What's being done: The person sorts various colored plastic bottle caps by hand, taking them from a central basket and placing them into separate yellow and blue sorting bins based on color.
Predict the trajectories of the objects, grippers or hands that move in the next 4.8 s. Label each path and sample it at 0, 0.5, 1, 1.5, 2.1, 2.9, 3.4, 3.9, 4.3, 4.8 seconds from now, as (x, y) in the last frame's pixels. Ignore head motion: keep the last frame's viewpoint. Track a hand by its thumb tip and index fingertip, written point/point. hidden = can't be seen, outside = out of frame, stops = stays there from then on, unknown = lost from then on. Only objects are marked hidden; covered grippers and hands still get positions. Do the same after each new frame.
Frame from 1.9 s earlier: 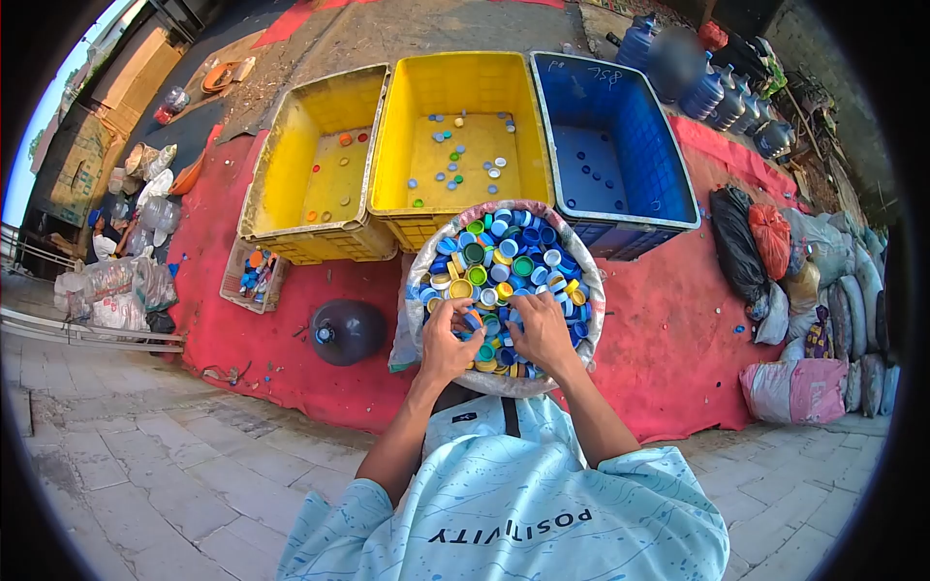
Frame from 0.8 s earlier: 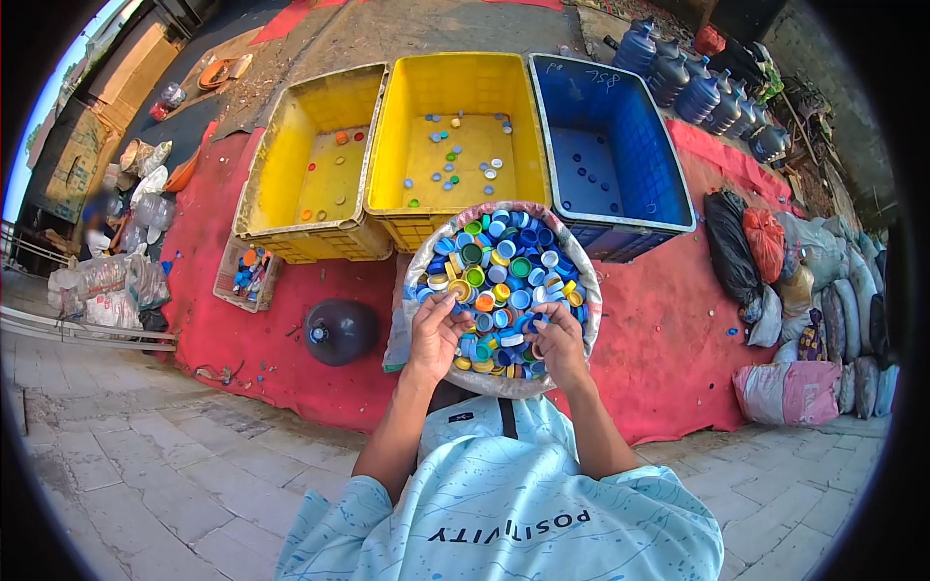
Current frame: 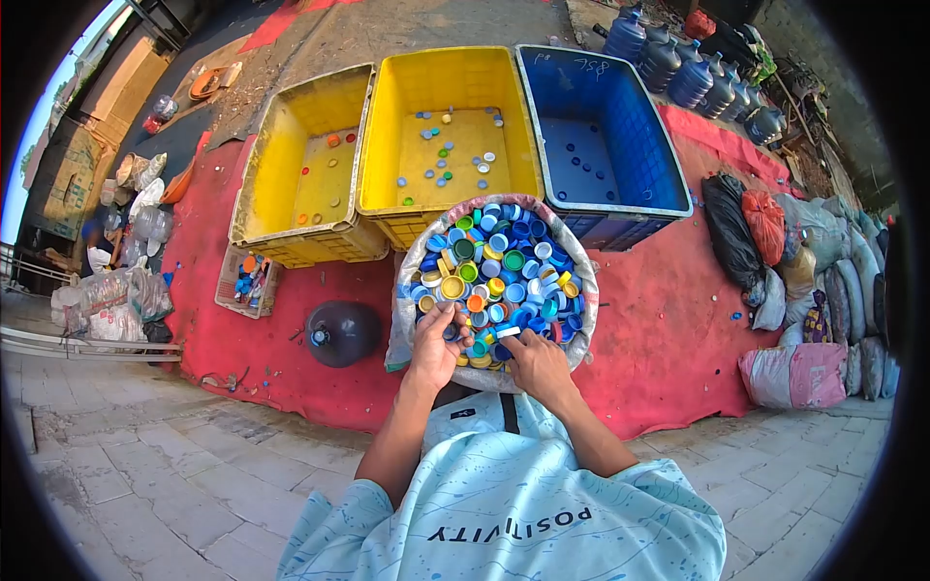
bunch of dark blue bottle caps: (549, 334) (561, 344) (596, 351) (591, 347) (623, 263) hidden hidden hidden hidden hidden
bunch of dark blue bottle caps: (452, 333) (469, 324) (485, 316) (500, 309) (577, 236) hidden hidden hidden hidden hidden
left hand: (449, 305)/(455, 307) (510, 329)/(505, 302) (525, 330)/(531, 301) (516, 308)/(515, 295) (568, 203)/(591, 223) (464, 268)/(472, 288) (503, 338)/(503, 351) (496, 330)/(496, 344) (501, 328)/(500, 341) (542, 304)/(522, 287)
right hand: (516, 363)/(509, 344) (575, 346)/(554, 326) (617, 349)/(606, 335) (607, 349)/(597, 327) (631, 271)/(620, 246) (584, 310)/(591, 292) (550, 301)/(565, 285) (548, 298)/(567, 280) (552, 299)/(585, 263) (618, 305)/(601, 290)

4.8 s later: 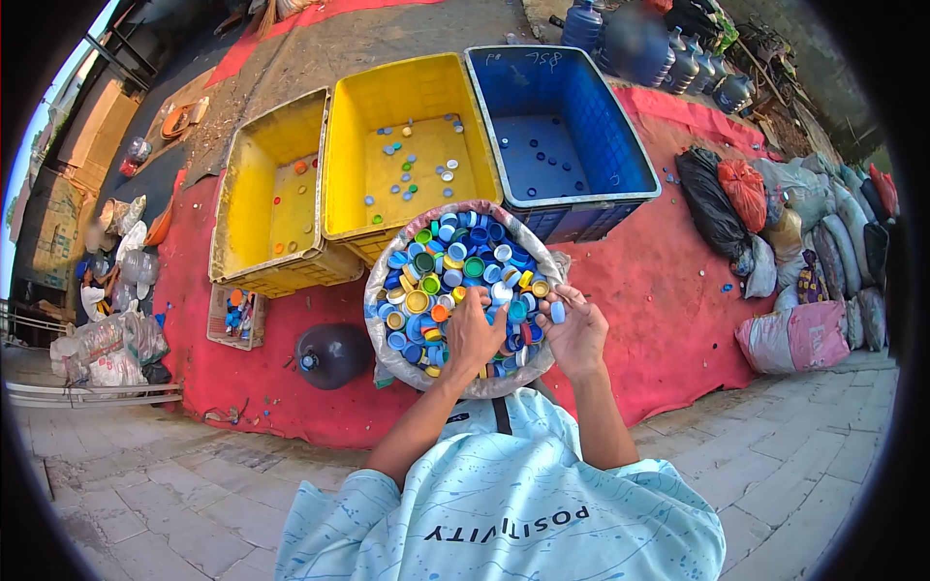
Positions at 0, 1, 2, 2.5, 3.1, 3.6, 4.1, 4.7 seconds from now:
bunch of light blue bottle caps: (557, 312) (553, 335) hidden hidden (532, 332) (501, 284) hidden hidden
bunch of light blue bottle caps: hidden (483, 303) (439, 348) (458, 326) (479, 301) (432, 276) hidden hidden
left hand: (505, 307)/(483, 293) (498, 308)/(483, 292) (440, 319)/(436, 320) (478, 311)/(461, 302) (489, 303)/(468, 286) (425, 254)/(434, 254) (351, 184)/(379, 186) (377, 310)/(384, 331)
right hand: (579, 299)/(561, 286) (554, 303)/(550, 309) (507, 294)/(526, 284) (515, 300)/(523, 292) (547, 316)/(524, 307) (512, 285)/(499, 265) (506, 197)/(499, 184) (550, 319)/(549, 306)

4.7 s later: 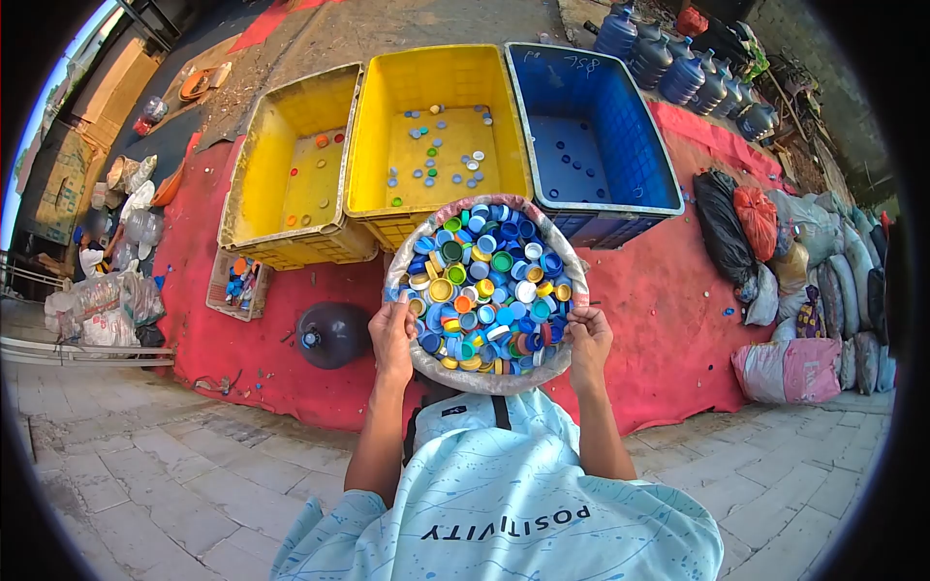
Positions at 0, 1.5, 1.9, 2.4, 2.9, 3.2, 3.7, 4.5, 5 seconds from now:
bunch of royal blue bottle caps: hidden (596, 340) (587, 351) (566, 342) (569, 338) (579, 341) (597, 347) (571, 322) (616, 199)
bunch of royal blue bottle caps: hidden hidden hidden hidden (475, 351) (478, 338) (489, 333) (508, 324) (585, 185)
left hand: (403, 296)/(407, 318) (537, 356)/(544, 323) (541, 353)/(546, 327) (492, 331)/(488, 314) (485, 328)/(478, 323) (504, 334)/(493, 319) (531, 334)/(526, 322) (500, 301)/(521, 301) (557, 152)/(578, 178)
right hand: (573, 323)/(574, 310) (602, 338)/(608, 325) (570, 351)/(576, 333) (558, 349)/(559, 324) (558, 342)/(565, 320) (573, 329)/(569, 320) (624, 334)/(602, 326) (589, 334)/(575, 298) (635, 218)/(624, 205)

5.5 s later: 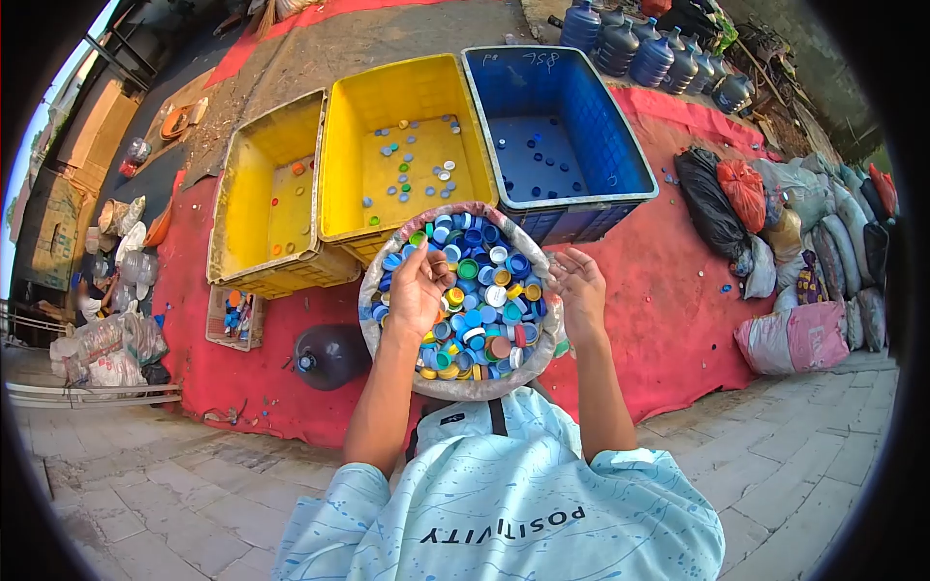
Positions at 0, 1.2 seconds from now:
left hand: (418, 243)/(421, 270) (468, 323)/(464, 345)
right hand: (563, 277)/(567, 251) (534, 304)/(527, 277)

